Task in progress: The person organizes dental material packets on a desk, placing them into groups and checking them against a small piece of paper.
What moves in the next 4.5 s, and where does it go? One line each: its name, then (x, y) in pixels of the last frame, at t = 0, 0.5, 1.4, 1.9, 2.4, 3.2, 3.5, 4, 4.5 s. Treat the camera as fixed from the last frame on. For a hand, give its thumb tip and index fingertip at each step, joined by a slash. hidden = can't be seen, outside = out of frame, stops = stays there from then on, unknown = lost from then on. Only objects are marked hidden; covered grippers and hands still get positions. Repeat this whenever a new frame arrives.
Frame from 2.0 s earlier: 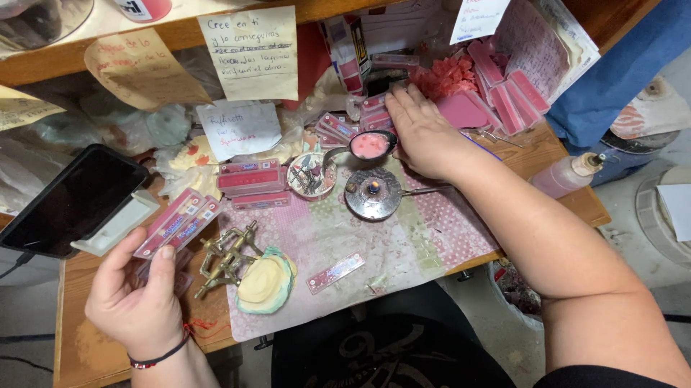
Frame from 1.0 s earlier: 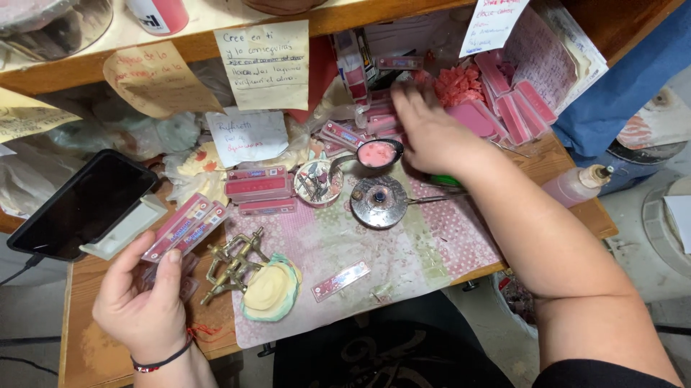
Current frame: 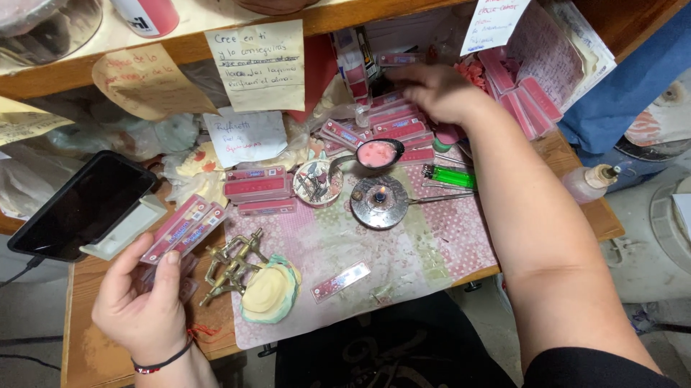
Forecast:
right hand: (407, 97)/(389, 81) (441, 91)/(412, 80) (425, 93)/(404, 76) (428, 84)/(421, 72) (442, 85)/(419, 60) (441, 89)/(444, 89) (436, 96)/(430, 95) (418, 169)/(422, 129) (420, 160)/(420, 141)

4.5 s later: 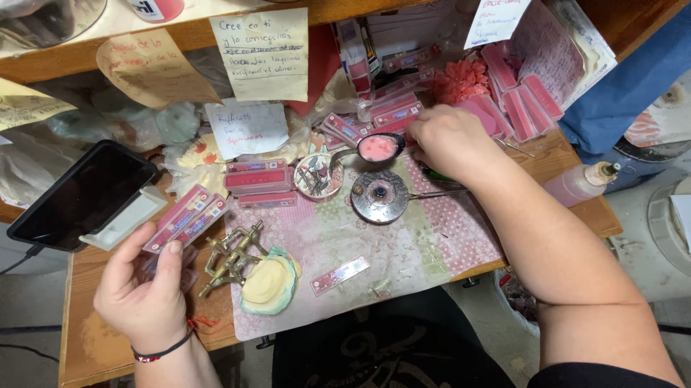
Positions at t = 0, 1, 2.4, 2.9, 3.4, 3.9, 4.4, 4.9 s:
clear case with pink insert: (396, 112) (390, 117) (390, 117) (390, 117) (390, 117) (390, 117) (382, 116) (408, 75)
left hand: (171, 241)/(145, 228) (172, 240)/(146, 227) (187, 244)/(159, 229) (185, 244)/(157, 229) (177, 242)/(152, 227) stops
right hand: (420, 156)/(420, 137) (414, 148)/(408, 106) (357, 134)/(366, 123) (358, 132)/(378, 118) (373, 124)/(374, 109) (413, 144)/(432, 102) (397, 155)/(370, 128) (399, 97)/(394, 84)

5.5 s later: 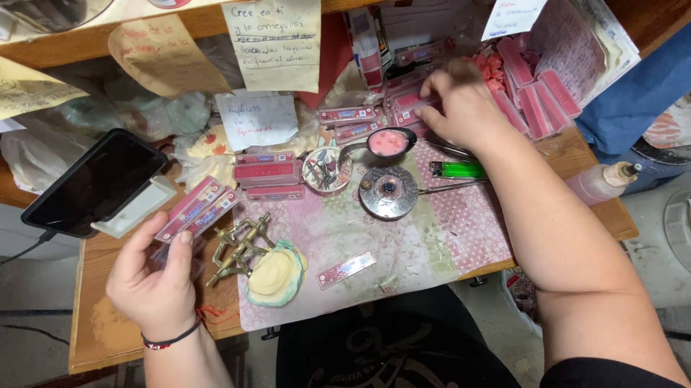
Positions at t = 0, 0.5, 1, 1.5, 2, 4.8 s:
pair of pink labeled packets: (198, 210) (200, 210) (198, 210) (199, 209) (197, 209) (147, 222)
flat pink wax sheet: hidden hidden (472, 121) (469, 110) (430, 63) hidden
left hand: (184, 231)/(159, 217) (188, 231)/(163, 217) (184, 230)/(160, 217) (184, 231)/(160, 216) (184, 230)/(159, 216) (108, 260)/(76, 238)
right hand: (418, 112)/(427, 100) (417, 141)/(413, 78) (495, 93)/(487, 80) (491, 125)/(464, 99) (449, 77)/(453, 59) unknown

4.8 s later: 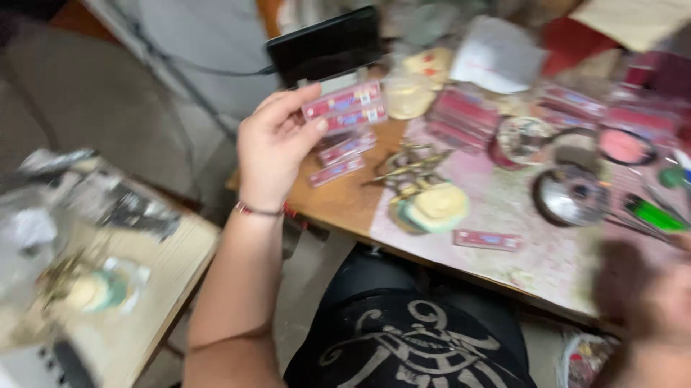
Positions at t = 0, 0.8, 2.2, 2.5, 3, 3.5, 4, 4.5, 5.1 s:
pair of pink labeled packets: (344, 108) hidden hidden hidden (342, 146) stops
single pink labeled packet: (486, 240) (486, 240) (486, 240) (486, 240) (486, 240) (486, 240) (486, 240) (489, 250) (503, 276)
left hand: (329, 121)/(320, 88) (662, 103)/outside (559, 121)/(577, 111) (520, 120)/(538, 111) (673, 79)/outside (658, 91)/(679, 78) outside (410, 242)/(426, 234) (462, 302)/(475, 278)

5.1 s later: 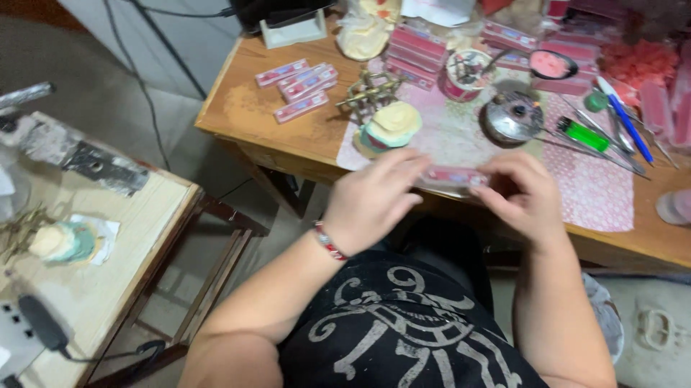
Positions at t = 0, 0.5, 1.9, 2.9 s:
single pink labeled packet: (451, 177) (317, 80) (288, 63) (288, 63)
dental cast on brass articulator: (384, 116) (384, 116) (402, 120) (421, 137)
left hand: (413, 190)/(422, 163) (305, 98)/(311, 92) (415, 147)/(423, 82) (429, 162)/(451, 97)
right hand: (473, 185)/(483, 164) (500, 172)/(506, 160) (454, 169)/(464, 146) (425, 169)/(453, 128)

